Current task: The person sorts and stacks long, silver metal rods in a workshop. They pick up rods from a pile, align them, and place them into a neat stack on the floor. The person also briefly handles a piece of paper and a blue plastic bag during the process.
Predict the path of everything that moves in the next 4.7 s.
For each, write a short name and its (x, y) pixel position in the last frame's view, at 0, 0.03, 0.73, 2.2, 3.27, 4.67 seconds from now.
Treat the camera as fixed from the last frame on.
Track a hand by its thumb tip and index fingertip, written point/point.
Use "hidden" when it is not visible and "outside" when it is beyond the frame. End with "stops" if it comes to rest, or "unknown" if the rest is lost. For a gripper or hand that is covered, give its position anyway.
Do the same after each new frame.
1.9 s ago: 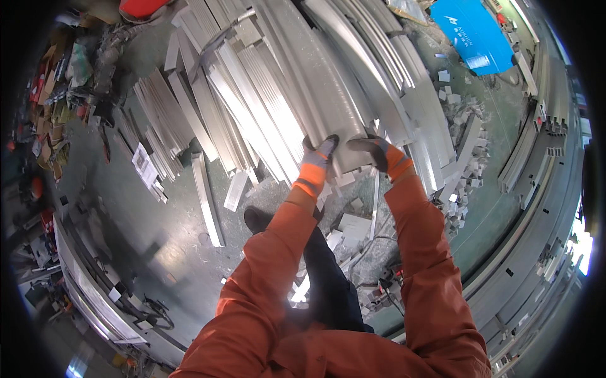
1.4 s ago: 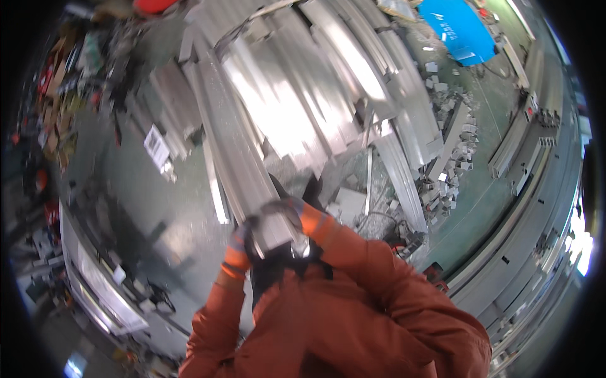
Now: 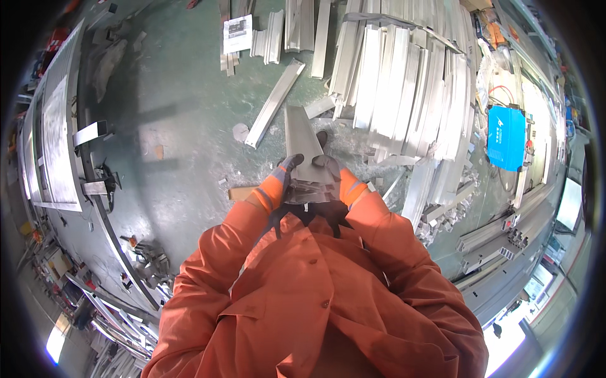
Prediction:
long wide silver metal profile: (303, 151) (304, 148) (259, 88) (252, 117) (269, 111) (269, 111)
left hand: (296, 156)/(306, 163) (296, 152)/(305, 159) (249, 110)/(254, 116) (255, 178)/(252, 170) (219, 147)/(220, 139) (277, 153)/(278, 153)
right hand: (314, 160)/(304, 164) (314, 156)/(304, 161) (261, 119)/(257, 118) (272, 163)/(277, 159) (390, 176)/(389, 172) (413, 218)/(409, 217)

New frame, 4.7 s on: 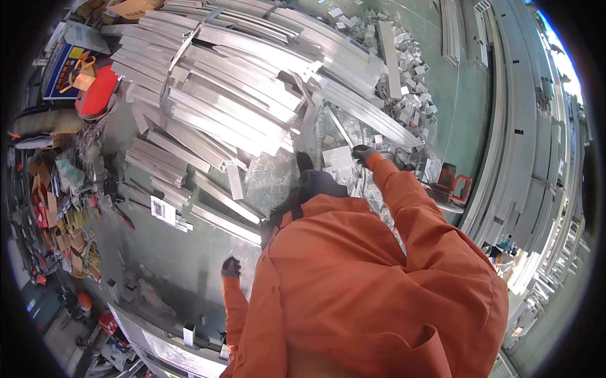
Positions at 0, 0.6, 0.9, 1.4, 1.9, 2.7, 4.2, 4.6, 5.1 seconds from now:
left hand: (231, 256)/(233, 253) (230, 220)/(230, 217) (216, 200)/(218, 192) (228, 197)/(224, 192) (247, 179)/(254, 184) (244, 164)/(246, 168) (349, 86)/(342, 85) (347, 39)/(344, 39) outside
right hand: (355, 153)/(355, 152) (376, 157)/(374, 157) (393, 160)/(389, 159) (383, 122)/(381, 123) (374, 83)/(371, 83) (410, 162)/(407, 162) (469, 167)/(467, 164) (466, 175)/(462, 173) (517, 24)/(515, 20)

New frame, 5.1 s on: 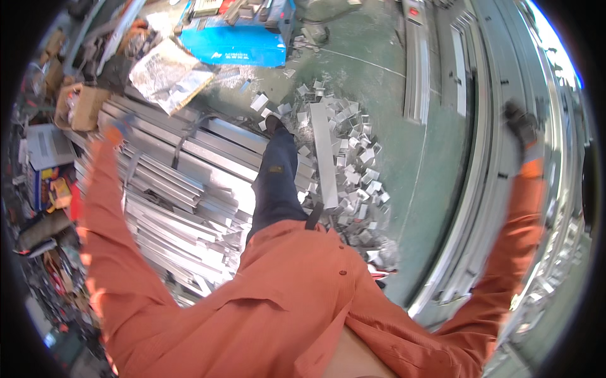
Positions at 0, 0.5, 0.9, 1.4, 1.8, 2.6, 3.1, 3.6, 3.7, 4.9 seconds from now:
dark gray knotted strap: (189, 132) (189, 132) (189, 132) (189, 132) (189, 132) (189, 132) (196, 122) (199, 121) (205, 115) (210, 129)
left hand: (120, 115)/(122, 115) (167, 182)/(167, 182) (117, 256)/(122, 251) (260, 213)/(264, 215) (244, 148)/(247, 152) (198, 86)/(206, 90) (206, 71)/(210, 75) (209, 70)/(213, 73) (207, 71)/(212, 75) (203, 65)/(208, 68)
right hand: (503, 127)/(501, 116) (411, 114)/(410, 118) (354, 26)/(355, 27) (258, 24)/(254, 24) (189, 24)/(184, 27) (168, 112)/(166, 115) (191, 109)/(189, 114) (194, 110)/(188, 112) (204, 86)/(201, 88) (209, 131)/(199, 123)

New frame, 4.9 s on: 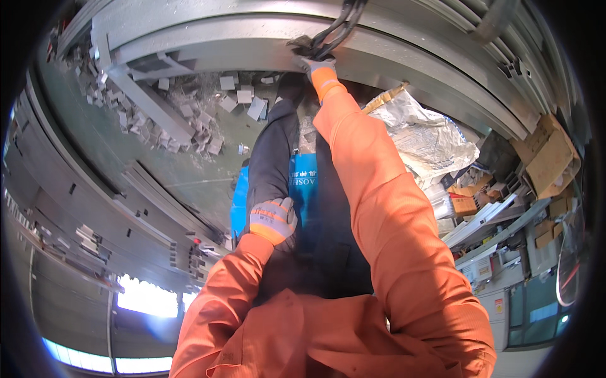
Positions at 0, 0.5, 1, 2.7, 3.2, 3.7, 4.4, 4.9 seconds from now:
dark gray knotted strap: (317, 45) (379, 69) (406, 79) (242, 65) (312, 53) stops
left hand: (293, 214)/(288, 205) (314, 213)/(307, 204) (394, 164)/(359, 110) (179, 198)/(165, 175) (286, 237)/(267, 209) (311, 242)/(293, 220) (327, 195)/(309, 166) (335, 217)/(326, 194)
right hand: (297, 56)/(331, 60) (374, 96)/(374, 92) (469, 112)/(428, 99) (402, 204)/(396, 194) (478, 114)/(477, 101) outside unknown

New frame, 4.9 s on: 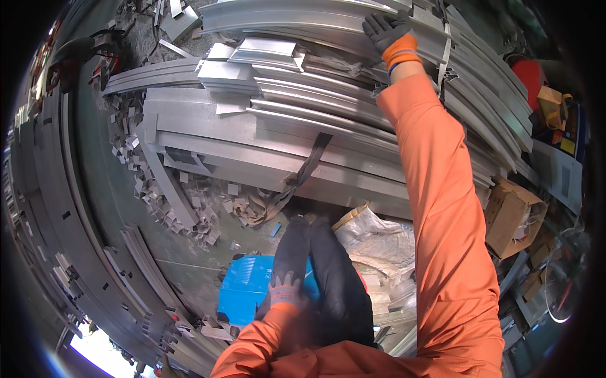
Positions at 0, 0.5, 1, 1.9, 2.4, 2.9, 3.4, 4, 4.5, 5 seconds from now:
beige webbing strap: (444, 61) (441, 80) (434, 134) (445, 138) (438, 144) (381, 180) (403, 168) (355, 143) (392, 146) (440, 215)
left hand: (304, 296)/(299, 280) (301, 296)/(295, 280) (298, 295)/(295, 278) (363, 176)/(352, 161) (423, 158)/(415, 138) (344, 227)/(348, 219) (402, 173)/(391, 159) (335, 264)/(328, 262) (400, 343)/(399, 336) unknown
right hand: (397, 10)/(386, 14) (344, 57)/(354, 58) (407, 150)/(413, 141) (438, 173)/(440, 165) (388, 198)/(400, 177) (411, 138)/(414, 132) (365, 231)/(372, 215) (370, 230)/(378, 219) (369, 232)/(378, 220) (374, 227)/(385, 217)

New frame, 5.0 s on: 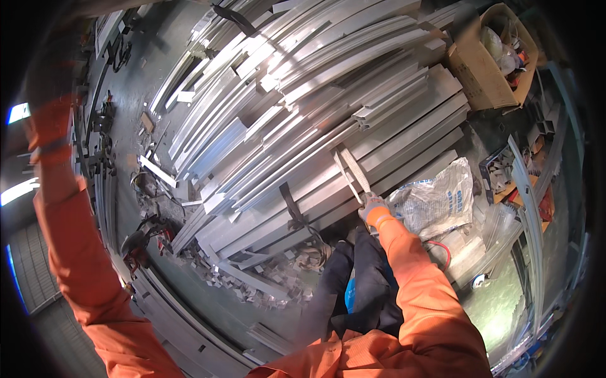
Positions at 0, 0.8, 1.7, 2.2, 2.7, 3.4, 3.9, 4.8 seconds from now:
short silver metal profile: hidden hidden (383, 222) (368, 250) (370, 250) (349, 225) (336, 228) (323, 290)
short silver metal profile: (258, 106) (258, 106) (258, 106) (258, 106) (268, 108) (323, 203) (320, 228) (312, 292)
left hand: (155, 44)/(164, 23) (325, 28)/outside (327, 307)/(326, 296) (290, 136)/(267, 115) (287, 132)/(273, 113) (324, 211)/(321, 191) (304, 218)/(320, 216) (314, 301)/(313, 294)
right hand: (363, 212)/(372, 197) (354, 211)/(363, 197) (399, 211)/(392, 212) (377, 242)/(373, 241) (373, 247)/(372, 246) (359, 224)/(354, 217) (343, 218)/(335, 211) (377, 104)/(391, 105)

